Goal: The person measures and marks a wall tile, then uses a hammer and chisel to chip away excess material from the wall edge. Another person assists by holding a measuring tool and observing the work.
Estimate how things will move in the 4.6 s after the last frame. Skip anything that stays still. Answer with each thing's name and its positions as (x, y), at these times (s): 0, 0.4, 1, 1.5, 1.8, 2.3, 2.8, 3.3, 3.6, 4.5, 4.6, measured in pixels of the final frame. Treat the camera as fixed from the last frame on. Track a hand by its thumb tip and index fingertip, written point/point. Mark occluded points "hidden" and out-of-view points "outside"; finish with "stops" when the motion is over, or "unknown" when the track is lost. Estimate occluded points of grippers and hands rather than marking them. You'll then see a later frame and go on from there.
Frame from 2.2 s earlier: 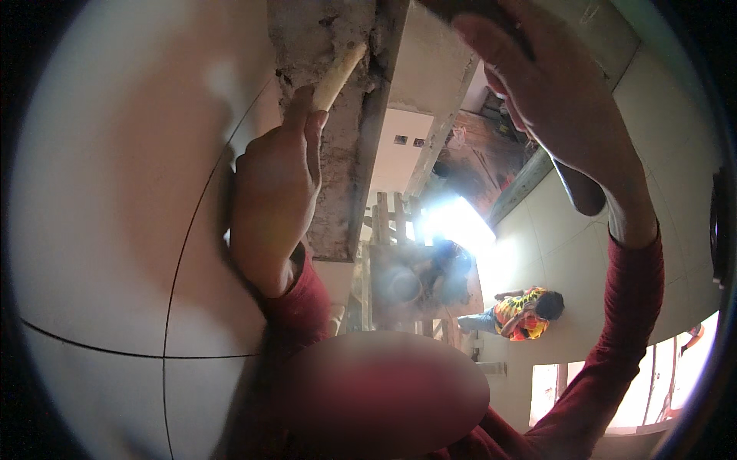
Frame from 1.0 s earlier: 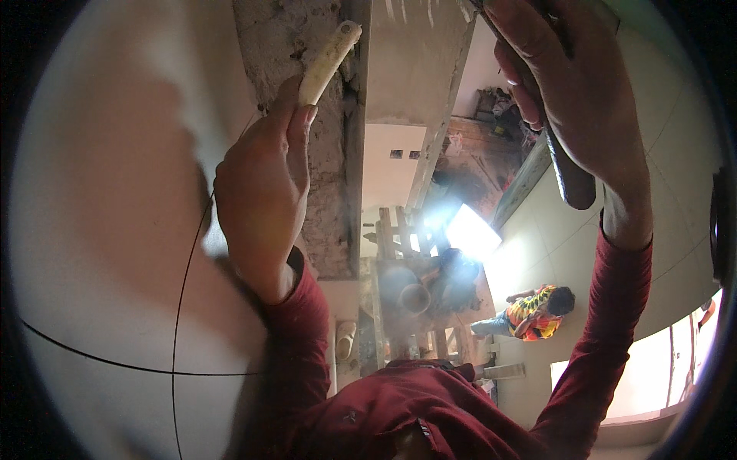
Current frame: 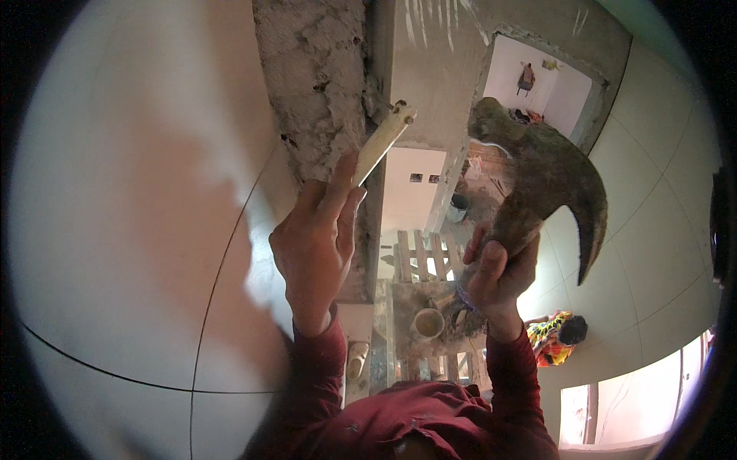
claw hammer: (530, 193) (493, 177) (490, 171) (500, 181) (501, 186) (355, 154) (394, 160) (392, 164) (388, 164) (465, 187) (469, 188)
pale stick with nail (chisel): (375, 149) (377, 138) (371, 142) (380, 147) (378, 149) (308, 154) (307, 140) (300, 146) (303, 148) (370, 157) (373, 156)
left hand: (355, 196)/(350, 157) (354, 185)/(347, 146) (352, 190)/(344, 150) (363, 195)/(353, 153) (356, 195)/(349, 153) (307, 182)/(305, 169) (295, 166)/(292, 145) (295, 170)/(291, 154) (298, 179)/(296, 158) (354, 188)/(342, 170) (358, 190)/(346, 170)
right hand: (494, 245)/(505, 211) (453, 222)/(468, 197) (463, 218)/(466, 207) (464, 229)/(471, 203) (460, 232)/(472, 200) (366, 216)/(378, 197) (389, 209)/(413, 183) (389, 215)/(414, 188) (387, 217)/(412, 190) (433, 232)/(459, 200) (433, 232)/(451, 204)

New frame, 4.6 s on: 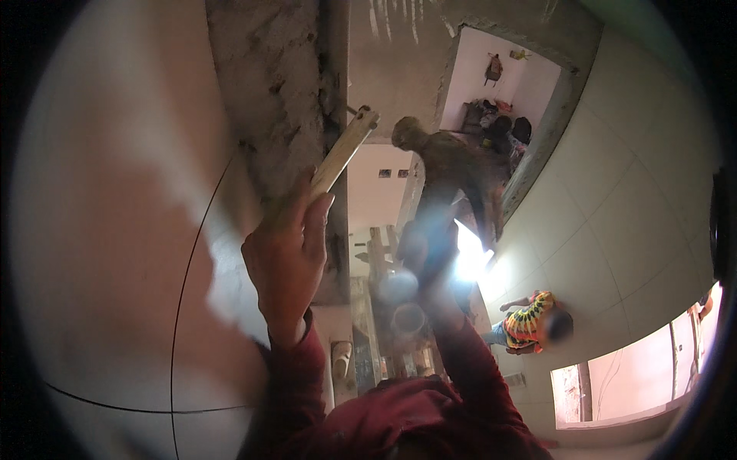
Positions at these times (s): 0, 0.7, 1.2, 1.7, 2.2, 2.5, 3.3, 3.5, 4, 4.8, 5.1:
claw hammer: (444, 184) (469, 210) (441, 180) (435, 177) (477, 202) (466, 202) (511, 134) (515, 117) (492, 116) (529, 131) (530, 139)
pale stick with nail (chisel): (339, 158) (343, 173) (345, 166) (343, 168) (328, 175) (324, 174) (426, 92) (427, 70) (416, 93) stops
left hand: (324, 196)/(310, 175) (330, 208)/(315, 181) (331, 209)/(315, 180) (335, 213)/(314, 185) (321, 230)/(306, 206) (313, 230)/(302, 203) (415, 112)/(408, 93) (415, 112)/(406, 91) (407, 134)/(393, 110) (408, 125)/(393, 103) (409, 127)/(390, 109)
right hand: (407, 233)/(425, 202) (399, 236)/(407, 216) (415, 231)/(413, 221) (412, 231)/(413, 219) (433, 252)/(440, 226) (419, 252)/(434, 221) (484, 154)/(486, 145) (489, 159)/(484, 151) (467, 170)/(474, 152) (500, 176)/(498, 154) (482, 168)/(481, 158)

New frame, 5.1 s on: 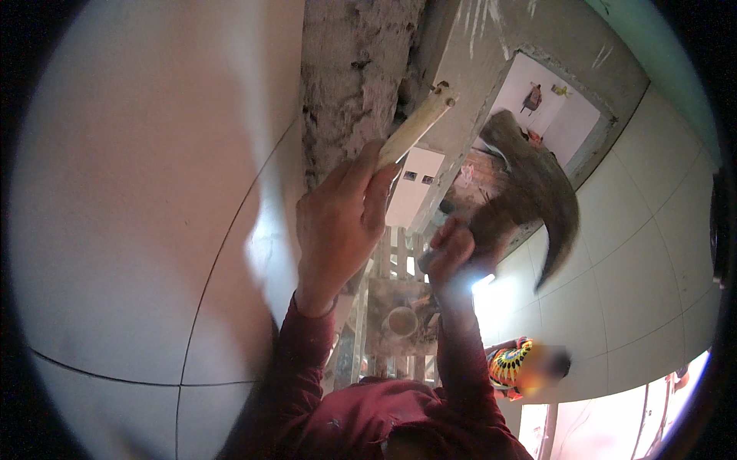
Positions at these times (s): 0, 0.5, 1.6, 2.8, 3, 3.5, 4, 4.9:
claw hammer: (518, 200) (524, 206) (492, 203) (451, 250) (411, 200) (421, 209) (421, 200) (449, 227)
pale stick with nail (chisel): (409, 133) (404, 130) (398, 154) (353, 173) (347, 174) (352, 168) (359, 165) (370, 181)
left hand: (388, 171)/(377, 148) (384, 171)/(375, 149) (376, 191)/(368, 163) (338, 212)/(330, 188) (338, 211)/(328, 187) (336, 206)/(328, 185) (344, 210)/(334, 182) (354, 222)/(347, 191)
right hand: (459, 221)/(465, 209) (456, 219)/(466, 203) (443, 243)/(453, 223) (407, 267)/(400, 267) (390, 243)/(401, 232) (385, 236)/(390, 230) (387, 233)/(394, 217) (398, 261)/(416, 241)

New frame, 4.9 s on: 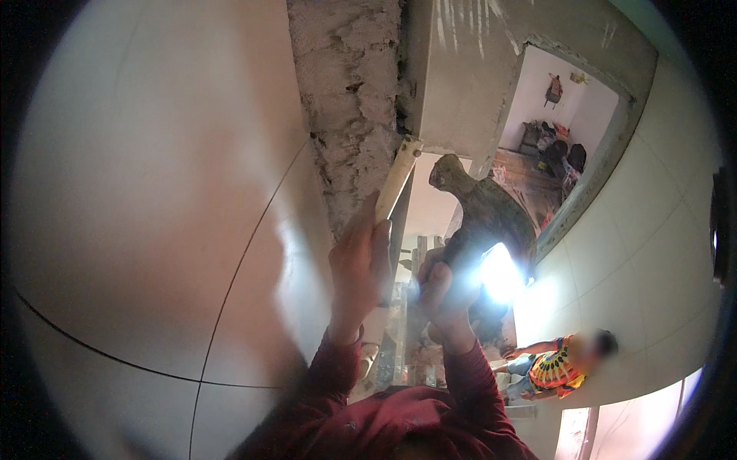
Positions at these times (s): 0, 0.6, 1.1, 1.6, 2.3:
claw hammer: (479, 224) (499, 245) (460, 215) (486, 250) (475, 241)
pale stick with nail (chisel): (395, 183) (394, 184) (391, 194) (398, 192) (322, 196)
left hand: (382, 225)/(373, 194) (379, 223)/(370, 195) (380, 239)/(371, 211) (383, 237)/(377, 209) (326, 242)/(318, 221)
right hand: (429, 263)/(447, 242) (422, 253)/(426, 243) (434, 259)/(429, 260) (439, 280)/(433, 276) (452, 288)/(467, 269)

